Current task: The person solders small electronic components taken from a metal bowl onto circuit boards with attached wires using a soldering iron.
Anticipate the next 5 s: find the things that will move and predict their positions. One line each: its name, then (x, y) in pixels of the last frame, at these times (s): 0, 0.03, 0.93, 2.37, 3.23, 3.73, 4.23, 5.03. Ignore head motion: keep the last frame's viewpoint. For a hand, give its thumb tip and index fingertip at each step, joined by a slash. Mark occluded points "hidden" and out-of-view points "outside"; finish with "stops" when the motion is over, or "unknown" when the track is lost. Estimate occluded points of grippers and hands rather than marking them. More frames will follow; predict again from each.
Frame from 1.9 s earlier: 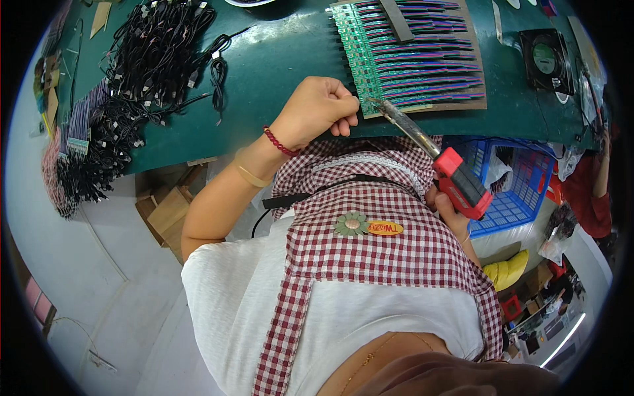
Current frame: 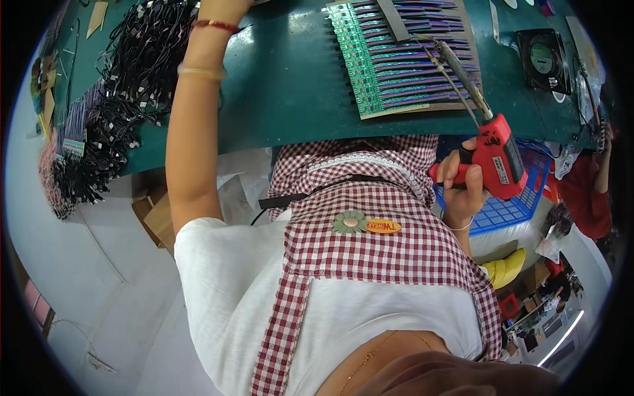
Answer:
red soldering gun: (494, 148) (495, 149) (419, 134) (450, 181) (456, 182) (479, 168) (498, 149) (466, 87)
bundled black USB cable: (211, 83) (211, 83) (211, 83) (211, 83) (211, 83) (211, 83) (211, 83) (346, 103)
small black electronic component: hidden hidden (383, 156) (357, 113) (358, 115) hidden hidden hidden
left hand: outside outside (376, 152)/(375, 147) (354, 115)/(347, 120) (355, 116)/(348, 121) (355, 114)/(349, 121) (206, 92)/(205, 82) (368, 102)/(360, 99)
right hand: (479, 168)/(469, 139) (479, 168)/(469, 139) (393, 153)/(403, 124) (427, 200)/(429, 192) (431, 201)/(433, 191) (458, 187)/(452, 160) (482, 166)/(474, 140) (410, 115)/(426, 87)

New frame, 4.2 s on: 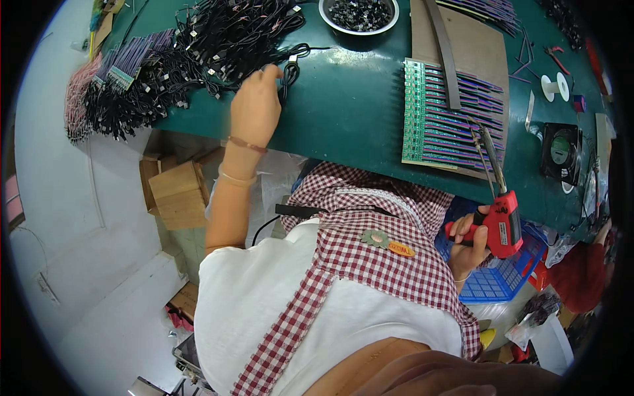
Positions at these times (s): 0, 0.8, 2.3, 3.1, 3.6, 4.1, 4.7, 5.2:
red soldering gun: (501, 218) (492, 158) (495, 154) (482, 151) (487, 140) (498, 159) (486, 159) (494, 163)
bundled black USB cable: (289, 76) (400, 142) (401, 157) (406, 157) (414, 162) hidden hidden hidden
left hand: (283, 83)/(285, 75) (417, 147)/(411, 143) (422, 165)/(419, 158) (425, 158)/(421, 154) (425, 156)/(425, 152) (412, 66)/(406, 64) (420, 70)/(413, 66) (419, 69)/(410, 66)
right hand: (485, 228)/(484, 206) (446, 166)/(464, 150) (453, 167)/(470, 143) (442, 166)/(447, 158) (449, 154)/(452, 146) (477, 169)/(475, 173) (463, 173)/(469, 170) (467, 174)/(475, 171)

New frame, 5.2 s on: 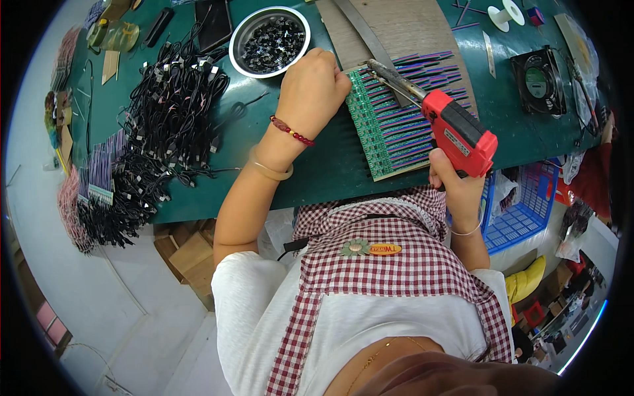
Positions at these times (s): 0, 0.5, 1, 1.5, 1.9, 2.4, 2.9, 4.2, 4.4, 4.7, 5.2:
red soldering gun: (454, 129) (444, 131) (447, 133) (447, 133) (463, 136) (476, 135) (467, 125) (442, 116) (443, 111) (457, 110) (453, 134)
bundled black USB cable: (202, 171) (202, 171) (202, 171) (202, 171) (202, 171) (241, 156) (294, 139) (363, 162) (364, 161) (343, 131) hidden
left hand: (338, 74)/(329, 76) (338, 74)/(329, 76) (339, 75)/(330, 77) (338, 74)/(328, 76) (336, 74)/(329, 73) (226, 171)/(222, 159) (313, 130)/(307, 129) (374, 153)/(371, 150) (376, 153)/(372, 150) (357, 127)/(353, 123) (334, 78)/(328, 76)
right hand: (429, 155)/(437, 146) (423, 157)/(431, 145) (425, 159)/(434, 146) (425, 158)/(433, 146) (436, 158)/(440, 156) (450, 155)/(451, 137) (428, 151)/(433, 129) (406, 154)/(408, 139) (402, 151)/(404, 138) (420, 143)/(429, 114) (435, 157)/(434, 142)

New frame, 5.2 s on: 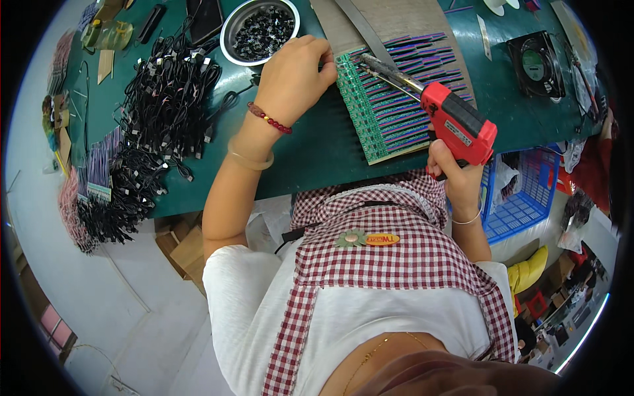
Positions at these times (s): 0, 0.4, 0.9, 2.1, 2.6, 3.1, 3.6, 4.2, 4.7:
red soldering gun: (454, 119) (446, 119) (455, 122) (448, 131) (474, 127) (488, 112) (496, 119) (412, 98) (431, 106)
bundled black USB cable: (182, 169) (182, 169) (182, 169) (182, 169) (182, 169) (212, 160) (257, 153) (340, 146) (351, 148)
right hand: (435, 143)/(435, 128) (429, 143)/(433, 134) (432, 145)/(436, 135) (429, 153)/(433, 138) (449, 142)/(449, 128) (465, 127)/(462, 107) (472, 134)/(467, 114) (388, 137)/(390, 120) (397, 142)/(398, 128)

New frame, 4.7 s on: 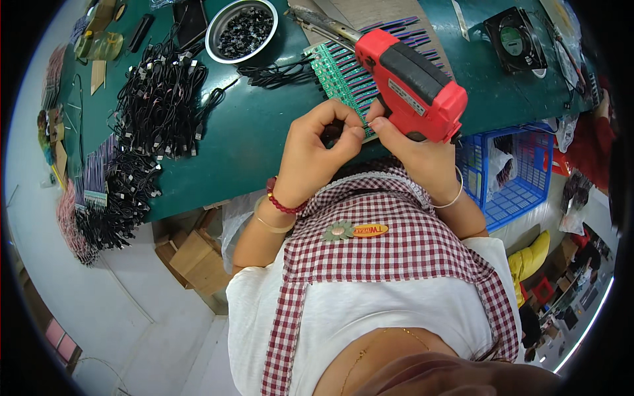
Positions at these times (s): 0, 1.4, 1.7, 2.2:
red soldering gun: (408, 83) (449, 96) (434, 106) (425, 108)
bundled black USB cable: (332, 133) (253, 93) (248, 85) (244, 76)
left hand: (359, 130)/(354, 129) (317, 74)/(313, 73) (313, 65)/(308, 65) (311, 59)/(305, 59)
right hand: (377, 122)/(377, 108) (423, 121)/(423, 102) (416, 130)/(416, 117) (406, 136)/(412, 119)

